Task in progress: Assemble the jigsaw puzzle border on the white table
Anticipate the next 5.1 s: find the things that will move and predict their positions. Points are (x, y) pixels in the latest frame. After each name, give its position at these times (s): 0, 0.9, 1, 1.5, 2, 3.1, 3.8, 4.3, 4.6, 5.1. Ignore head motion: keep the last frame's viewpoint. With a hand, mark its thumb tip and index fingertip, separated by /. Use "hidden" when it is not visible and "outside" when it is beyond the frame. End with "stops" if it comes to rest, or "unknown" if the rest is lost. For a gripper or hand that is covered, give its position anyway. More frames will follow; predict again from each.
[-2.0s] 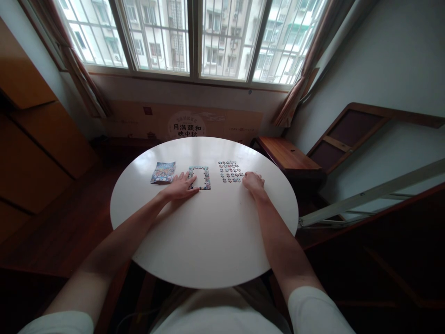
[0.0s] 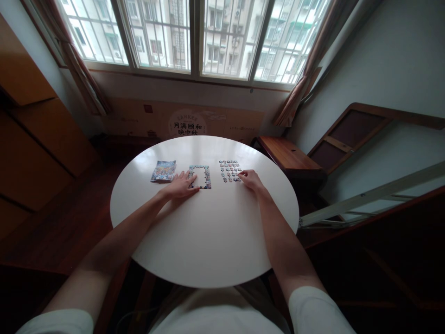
right hand: (240, 176)/(238, 176) (243, 173)/(240, 172) (243, 173)/(239, 172) (243, 174)/(239, 172) (244, 174)/(241, 172) (239, 166)/(237, 167) stops

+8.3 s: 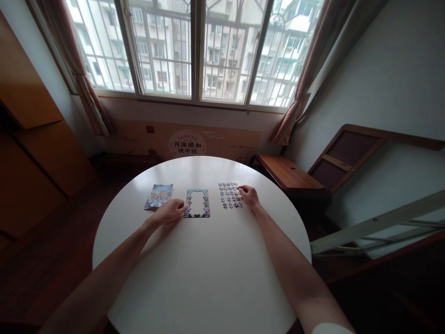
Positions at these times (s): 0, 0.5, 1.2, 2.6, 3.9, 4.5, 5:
right hand: (239, 189)/(236, 190) (239, 190)/(236, 190) (227, 184)/(228, 183) stops

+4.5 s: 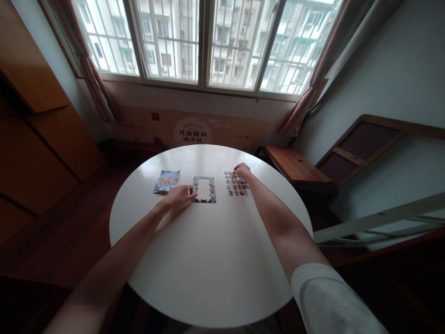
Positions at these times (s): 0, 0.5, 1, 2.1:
small jigsaw puzzle piece: (234, 173) (234, 172) (235, 171) (216, 204)
left hand: (197, 195)/(190, 197) (196, 195)/(191, 197) (197, 195)/(191, 197) (207, 196)/(203, 195)

